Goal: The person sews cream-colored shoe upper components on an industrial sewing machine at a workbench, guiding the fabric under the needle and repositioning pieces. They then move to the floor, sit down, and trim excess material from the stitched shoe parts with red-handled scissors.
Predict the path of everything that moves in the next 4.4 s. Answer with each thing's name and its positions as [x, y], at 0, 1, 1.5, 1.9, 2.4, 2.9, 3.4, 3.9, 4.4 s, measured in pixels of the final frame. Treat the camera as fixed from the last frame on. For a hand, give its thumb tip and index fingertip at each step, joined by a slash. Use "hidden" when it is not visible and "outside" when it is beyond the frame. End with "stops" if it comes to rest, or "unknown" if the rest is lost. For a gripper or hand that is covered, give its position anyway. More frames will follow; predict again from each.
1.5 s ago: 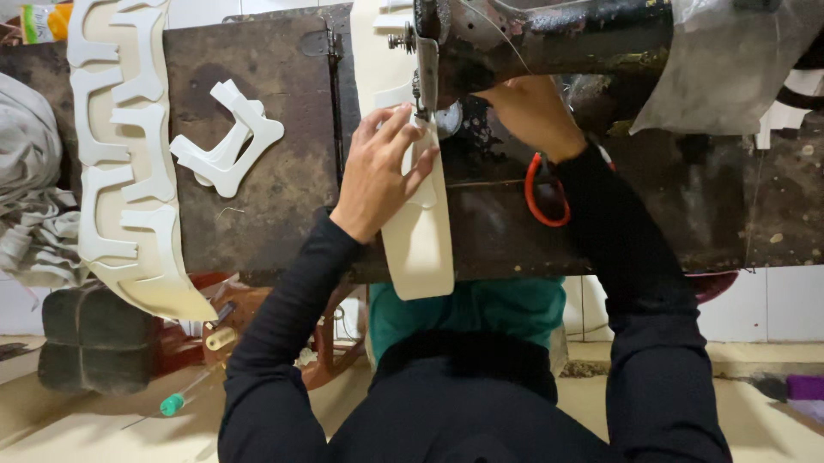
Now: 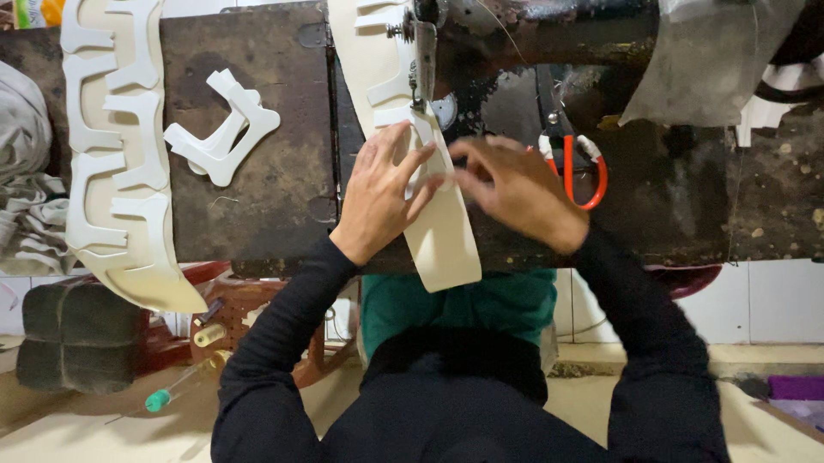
narrow cream fabric strip: [425, 186] [410, 181] [404, 180] [390, 173] [396, 168] [438, 158] [440, 152] [441, 150] [417, 156]
black sewing machine handwheel: [792, 71] [792, 71] [792, 71] [792, 71] [792, 71] [792, 71] [792, 71] [803, 56] [813, 43]
left hand: [438, 182]/[429, 145] [421, 150]/[403, 106] [412, 131]/[404, 99] [405, 118]/[408, 101] [398, 112]/[406, 95] [409, 127]/[401, 113] [409, 135]/[402, 124] [406, 129]/[400, 116] [399, 105]/[382, 79]
right hand: [452, 178]/[457, 156] [452, 136]/[440, 123] [455, 126]/[445, 113] [469, 86]/[472, 88] [468, 80]/[460, 79] [472, 72]/[457, 55] [464, 78]/[456, 69] [780, 20]/[778, 18] [783, 10]/[781, 8]

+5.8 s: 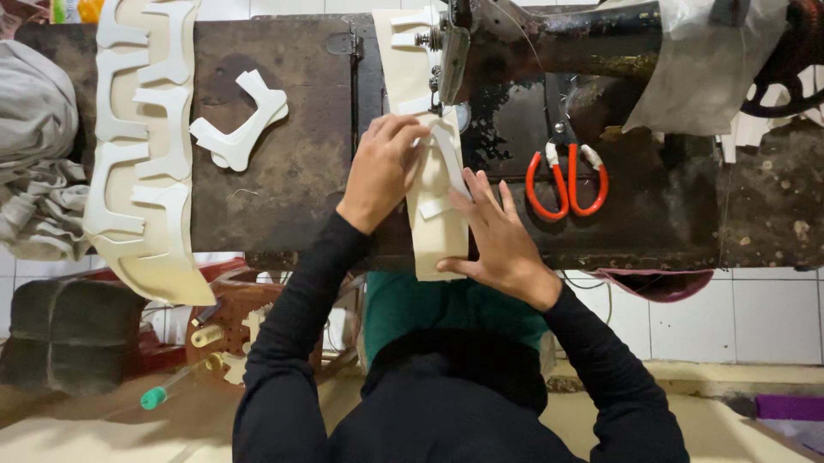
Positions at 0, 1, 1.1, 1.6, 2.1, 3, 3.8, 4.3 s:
narrow cream fabric strip: [427, 161] [424, 164] [425, 163] [444, 151] [422, 207] [368, 180] [368, 172] [372, 182]
single white U-shaped piece: [448, 161] [446, 161] [447, 161] [452, 149] [443, 134] [423, 128] stops
black sewing machine handwheel: [788, 71] [788, 71] [788, 71] [788, 71] [778, 74] [769, 85] stops
left hand: [421, 150]/[425, 132] [419, 138]/[413, 104] [418, 138]/[411, 111] [468, 160]/[442, 131] [448, 150]/[443, 128] [420, 145]/[421, 130] [414, 142]/[423, 128] [423, 145]/[420, 125]
right hand: [438, 271]/[453, 189] [439, 254]/[464, 185] [440, 254]/[463, 185] [439, 254]/[456, 181] [770, 33]/[786, 22] [495, 97]/[488, 92] [488, 94]/[486, 79] [483, 100]/[485, 94]

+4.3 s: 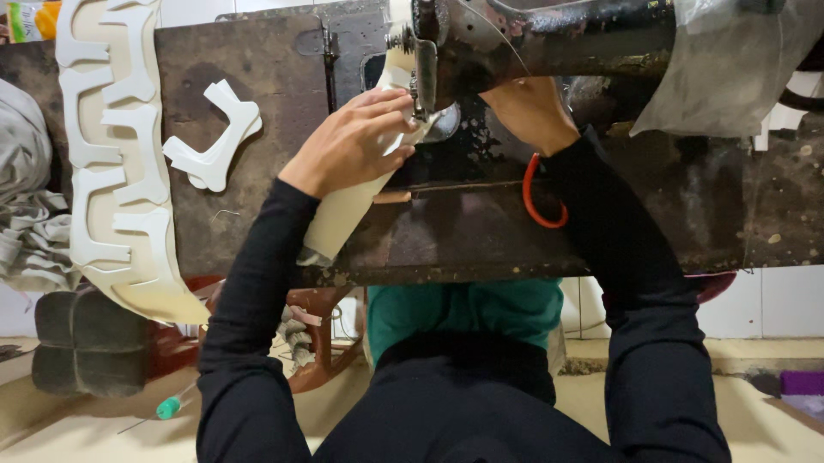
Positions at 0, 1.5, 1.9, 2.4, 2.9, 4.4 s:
narrow cream fabric strip: [358, 193] [429, 174] [429, 170] [413, 169] [413, 167] [418, 149]
single white U-shaped piece: [404, 139] [436, 161] [436, 153] [424, 142] [423, 137] [390, 99]
left hand: [408, 152]/[403, 131] [437, 190]/[422, 149] [437, 185]/[424, 142] [424, 167]/[410, 125] [414, 146]/[400, 108] [409, 136]/[400, 121]
right hand: [475, 92]/[477, 85] [452, 171]/[445, 136] [456, 153]/[441, 131] [455, 154]/[442, 130] [456, 153]/[439, 129] [467, 91]/[461, 85]

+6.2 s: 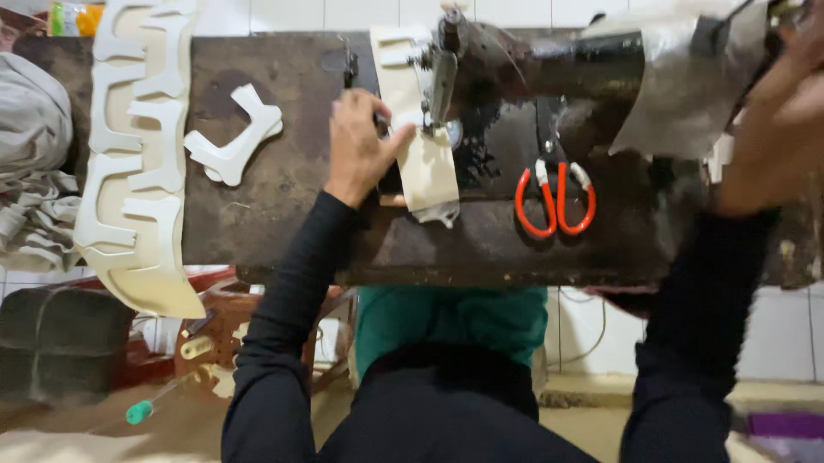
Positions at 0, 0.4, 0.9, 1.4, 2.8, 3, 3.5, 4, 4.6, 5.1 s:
narrow cream fabric strip: [415, 135] [414, 132] [407, 129] [347, 99] [345, 148] [340, 149] [344, 148] [342, 151] [287, 209] [294, 202]
stack of white U-shaped pieces: [241, 148] [241, 148] [241, 148] [241, 148] [241, 148] [241, 148] [262, 144] [280, 207] [241, 370] hidden
single white U-shaped piece: hidden hidden hidden hidden [403, 191] [395, 174] [405, 176] stops
red-handled scissors: [552, 174] [552, 174] [552, 174] [552, 174] [502, 207] [536, 198] stops
black sewing machine handwheel: [788, 58] [780, 64] [810, 47] [800, 54] hidden hidden hidden hidden hidden hidden
left hand: [410, 127]/[383, 115] [411, 114]/[390, 111] [398, 106]/[386, 106] [325, 75]/[315, 77] [347, 230]/[332, 199] [336, 204]/[303, 170] [266, 152]/[275, 145] [295, 222]/[302, 213] [238, 366]/[240, 366] [256, 321]/[278, 317]
right hand: [766, 38]/outside [496, 9]/outside [823, 58]/outside outside [491, 221]/[515, 190] [411, 232]/[422, 199] [343, 276]/[347, 243] [324, 256]/[331, 237] [264, 329]/[272, 313] [311, 310]/[339, 303]

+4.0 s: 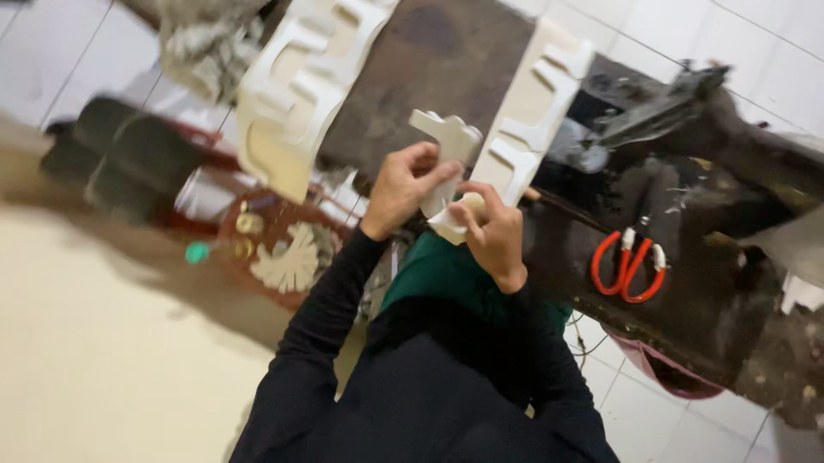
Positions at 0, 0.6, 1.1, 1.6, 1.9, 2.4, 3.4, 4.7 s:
narrow cream fabric strip: [521, 129] [462, 153] [480, 152] [515, 159] [531, 129] outside outside outside
stack of white U-shaped pieces: [445, 148] [288, 264] hidden hidden hidden hidden hidden hidden
red-handled scissors: [632, 247] [632, 247] [632, 247] [632, 247] [626, 251] [646, 305] outside outside
left hand: [454, 167]/[455, 162] [290, 259]/[289, 260] [349, 230]/[363, 236] [514, 176]/[508, 174] [517, 124]/[520, 109] outside [449, 21]/outside [712, 42]/outside
right hand: [453, 206]/[463, 193] [370, 241]/[380, 231] [439, 246]/[453, 252] [600, 292]/[552, 276] [621, 265]/[657, 260] [652, 295]/[688, 283] outside outside

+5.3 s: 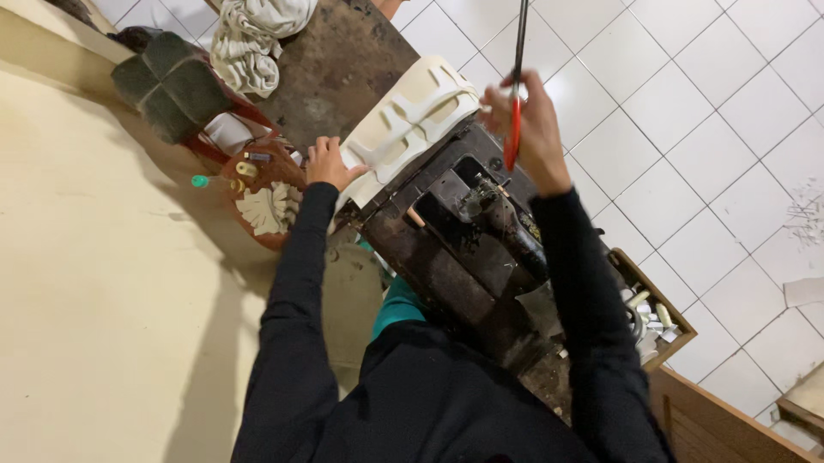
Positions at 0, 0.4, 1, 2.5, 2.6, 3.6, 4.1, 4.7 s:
narrow cream fabric strip: [393, 129] [412, 140] [486, 225] outside outside hidden hidden hidden
wide cream sheet with white overlays: [422, 139] [435, 102] [453, 289] outside outside outside outside outside
red-handled scissors: [516, 90] [538, 230] [537, 413] outside outside outside outside outside
left hand: [370, 165]/[338, 132] [416, 105]/[414, 101] [397, 271]/[449, 249] outside outside outside outside outside
right hand: [497, 90]/[499, 87] [511, 221]/[513, 219] [492, 396]/[504, 380] outside outside outside outside outside

